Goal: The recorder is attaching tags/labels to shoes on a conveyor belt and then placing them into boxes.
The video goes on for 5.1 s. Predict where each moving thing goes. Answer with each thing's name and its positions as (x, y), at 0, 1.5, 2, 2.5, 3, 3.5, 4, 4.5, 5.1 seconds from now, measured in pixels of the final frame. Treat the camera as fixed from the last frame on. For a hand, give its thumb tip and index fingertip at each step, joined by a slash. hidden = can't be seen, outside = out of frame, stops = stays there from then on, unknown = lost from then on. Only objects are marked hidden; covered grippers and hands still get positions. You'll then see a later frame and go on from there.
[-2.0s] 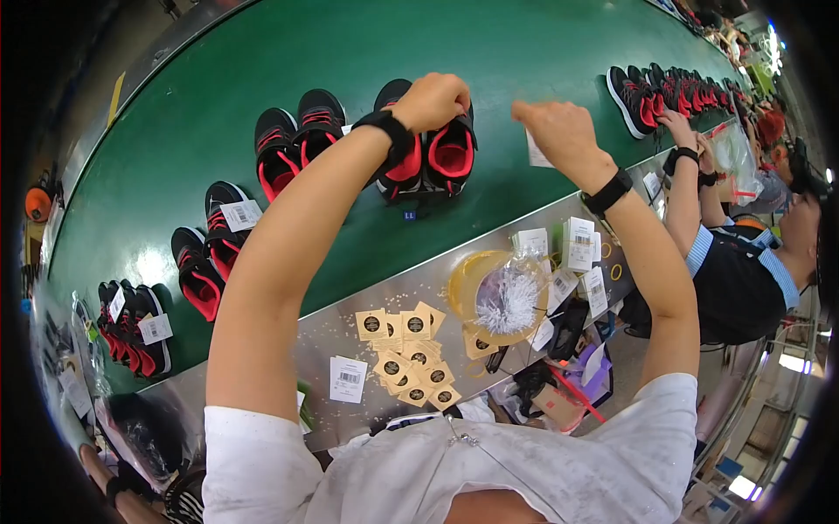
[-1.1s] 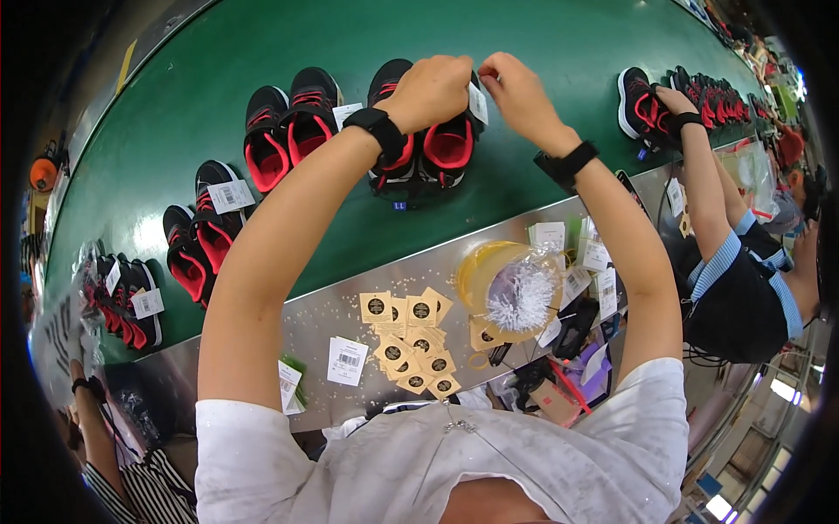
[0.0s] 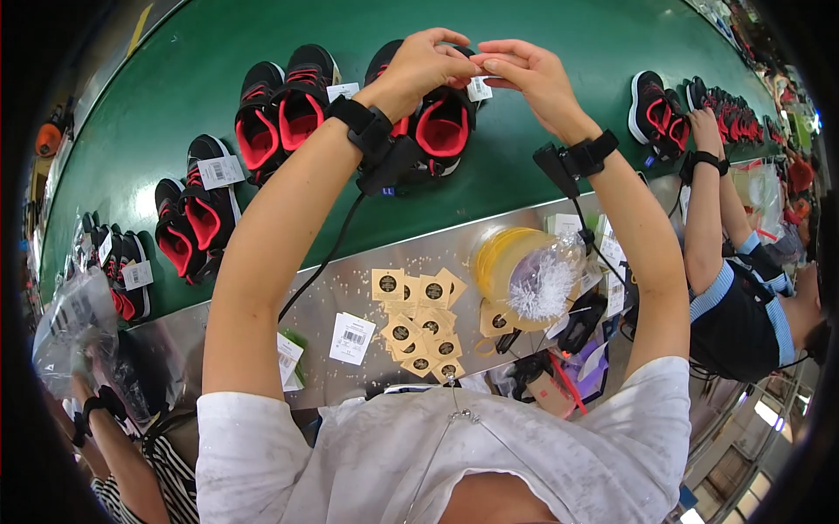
pair of black and red sneakers: hidden (509, 194) (509, 194) (509, 194) (509, 194) (509, 194) (509, 194) (487, 135) (470, 136)
pair of black and red sneakers: hidden hidden hidden hidden (557, 111) (557, 111) (557, 111) (557, 111) (545, 93)
white barcode hang tag: (480, 89) hidden hidden hidden (406, 128) stops
white and green barcode hang tag: (351, 339) (363, 328) (365, 317) (401, 340) (407, 310) (453, 320) (493, 195) hidden hidden
brown tag with round black logo: hidden (413, 321) (430, 308) (429, 311) (412, 280) (462, 255) (534, 219) hidden hidden
left hand: (477, 65)/(468, 46) (364, 313)/(340, 306) (352, 311)/(342, 312) (400, 316)/(409, 318) (399, 291)/(404, 279) (450, 307)/(443, 297) (527, 268)/(551, 265) (546, 186)/(534, 163) (555, 70)/(548, 69)
right hand: (490, 59)/(480, 48) (427, 333)/(439, 319) (441, 312)/(451, 314) (451, 319)/(442, 310) (452, 335)/(456, 303) (487, 314)/(491, 314) (566, 232)/(548, 223) (633, 137)/(631, 128) (631, 72)/(620, 68)

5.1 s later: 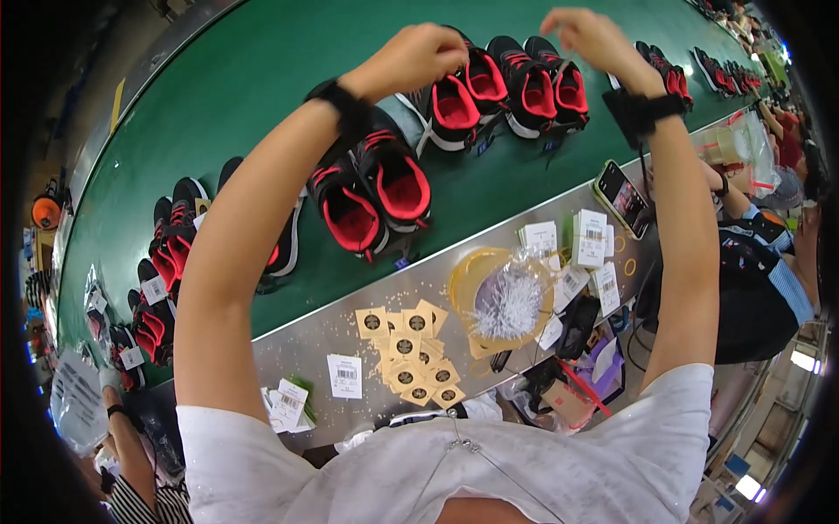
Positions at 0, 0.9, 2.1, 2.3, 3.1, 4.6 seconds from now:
pair of black and red sneakers: (456, 94) (435, 100) (332, 165) stops
white and green barcode hang tag: (345, 376) (345, 376) (345, 376) (345, 376) (345, 376) (393, 360)
left hand: (467, 59)/(461, 61) (443, 51)/(444, 50) (427, 46)/(422, 39) (422, 51)/(418, 43) (348, 351)/(323, 358) (376, 351)/(374, 336)
right hand: (567, 30)/(552, 30) (455, 49)/(453, 46) (436, 37)/(431, 34) (428, 44)/(424, 43) unknown

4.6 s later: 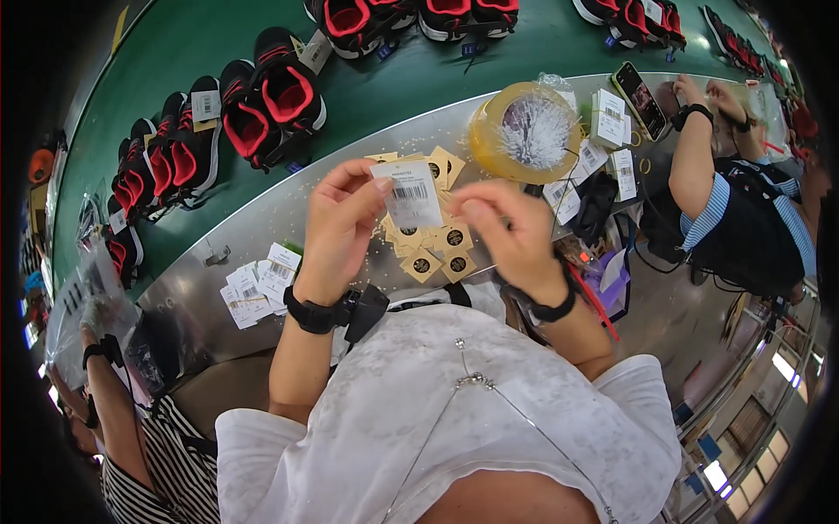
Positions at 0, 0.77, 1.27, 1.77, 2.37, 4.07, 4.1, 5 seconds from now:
pair of black and red sneakers: (468, 16) (468, 16) (468, 16) (468, 16) (439, 17) (357, 56) stops
white and green barcode hang tag: (410, 195) (527, 144) (541, 126) (530, 54) (535, 22) outside outside hidden
left hand: (390, 184)/(388, 169) (532, 151)/(541, 139) (537, 110)/(526, 101) (547, 98)/(561, 86) outside outside outside outside
right hand: (472, 201)/(469, 186) (704, 154)/(710, 141) (565, 125)/(568, 80) (584, 100)/(575, 83) (526, 8)/(522, 6) outside outside outside

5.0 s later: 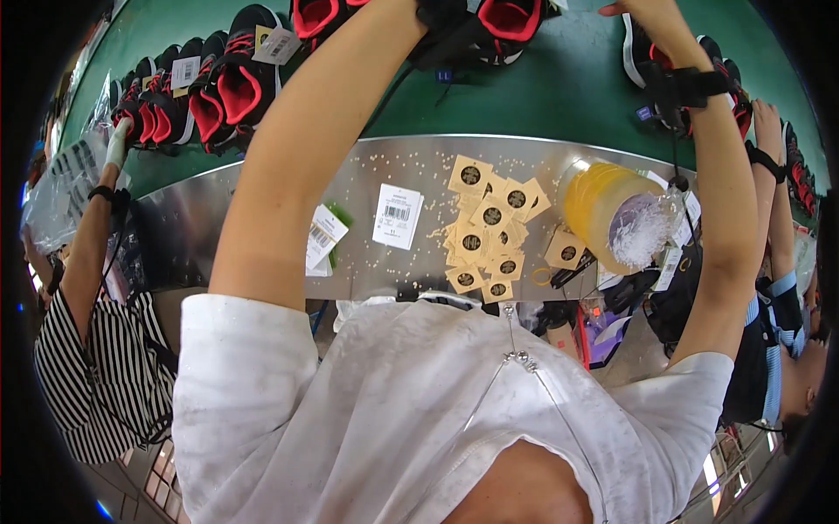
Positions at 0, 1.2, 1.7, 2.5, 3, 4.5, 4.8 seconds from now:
pair of black and red sneakers: hidden hidden hidden (810, 270) (810, 270) (716, 118) (711, 122)
white and green barcode hang tag: (397, 216) (422, 208) (511, 262) (631, 273) (654, 265) (721, 257) (745, 223)
brown tag with round black logo: hidden (502, 211) (522, 247) hidden hidden hidden hidden
left hand: outside (413, 190)/(420, 191) (491, 228)/(494, 215) (607, 259)/(623, 253) (636, 234)/(639, 206) (719, 178)/(721, 158) (696, 158)/(704, 151)
right hand: outside (501, 245)/(510, 234) (540, 256)/(546, 243) (725, 337)/(727, 332) (656, 254)/(681, 232) (740, 267)/(739, 259) (757, 209)/(755, 200)

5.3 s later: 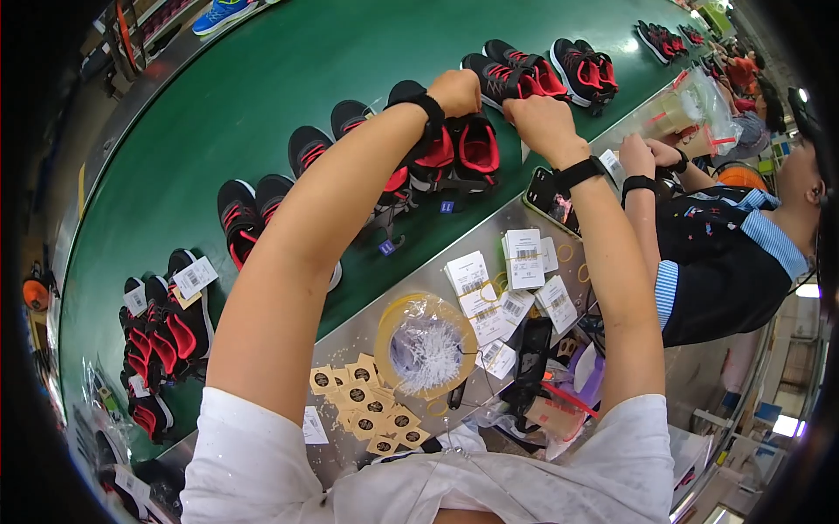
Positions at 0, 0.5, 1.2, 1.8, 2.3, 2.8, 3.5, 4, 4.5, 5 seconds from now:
pair of black and red sneakers: (448, 141) (453, 150) (296, 269) stops
white and green barcode hang tag: hidden hidden (469, 126) (468, 129) (441, 153) hidden hidden hidden hidden hidden
white and green barcode hang tag: (312, 424) (312, 424) (312, 424) (312, 424) (312, 424) (312, 424) (289, 408) (298, 408) (357, 440) (344, 400)
left hand: (474, 101)/(474, 102) (462, 117)/(464, 113) (451, 97)/(455, 100) (463, 111)/(451, 87) (429, 140)/(419, 108) (249, 403)/(250, 411) (289, 421)/(265, 423) (286, 418)/(273, 412) (325, 446)/(334, 438) (326, 432)/(318, 423)
right hand: (519, 111)/(515, 110) (476, 118)/(473, 115) (482, 98)/(467, 103) (469, 99)/(458, 103) (440, 127)/(439, 128) (649, 355)/(629, 359) (364, 433)/(360, 421) (358, 427)/(364, 422) (373, 450)/(355, 452) (400, 423)/(393, 420)

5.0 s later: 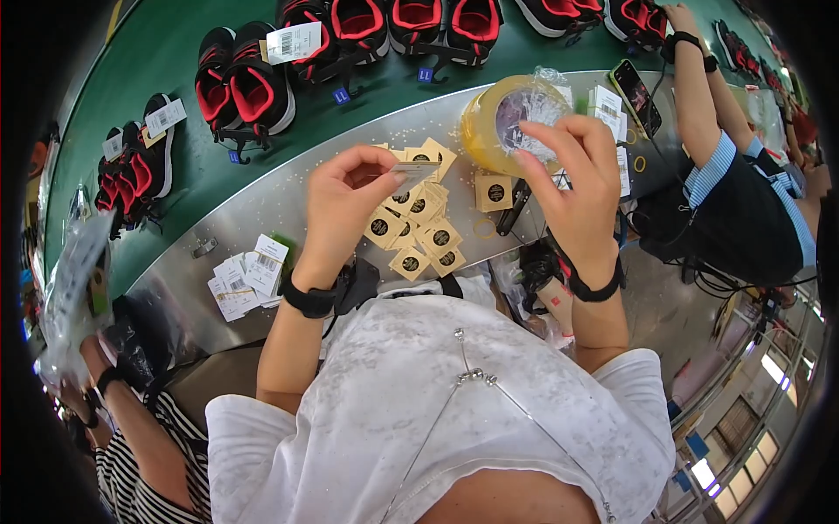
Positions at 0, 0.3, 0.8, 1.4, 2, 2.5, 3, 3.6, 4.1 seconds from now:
pair of black and red sneakers: (561, 13) (561, 13) (561, 13) (561, 13) (561, 13) outside (508, 21) (494, 18) (503, 16)
white and green barcode hang tag: (414, 170) (422, 176) (545, 164) (524, 125) (552, 20) (602, 73) (542, 1) outside (523, 5)
left hand: (401, 178)/(396, 165) (431, 176)/(433, 165) (542, 165)/(545, 154) (542, 99)/(526, 78) (581, 71)/(600, 61) (560, 35)/(546, 24) outside outside outside
right hand: (525, 154)/(534, 134) (530, 119)/(532, 105) (693, 136)/(697, 120) (574, 108)/(573, 60) (605, 58)/(595, 48) (609, 30)/(604, 27) outside outside outside

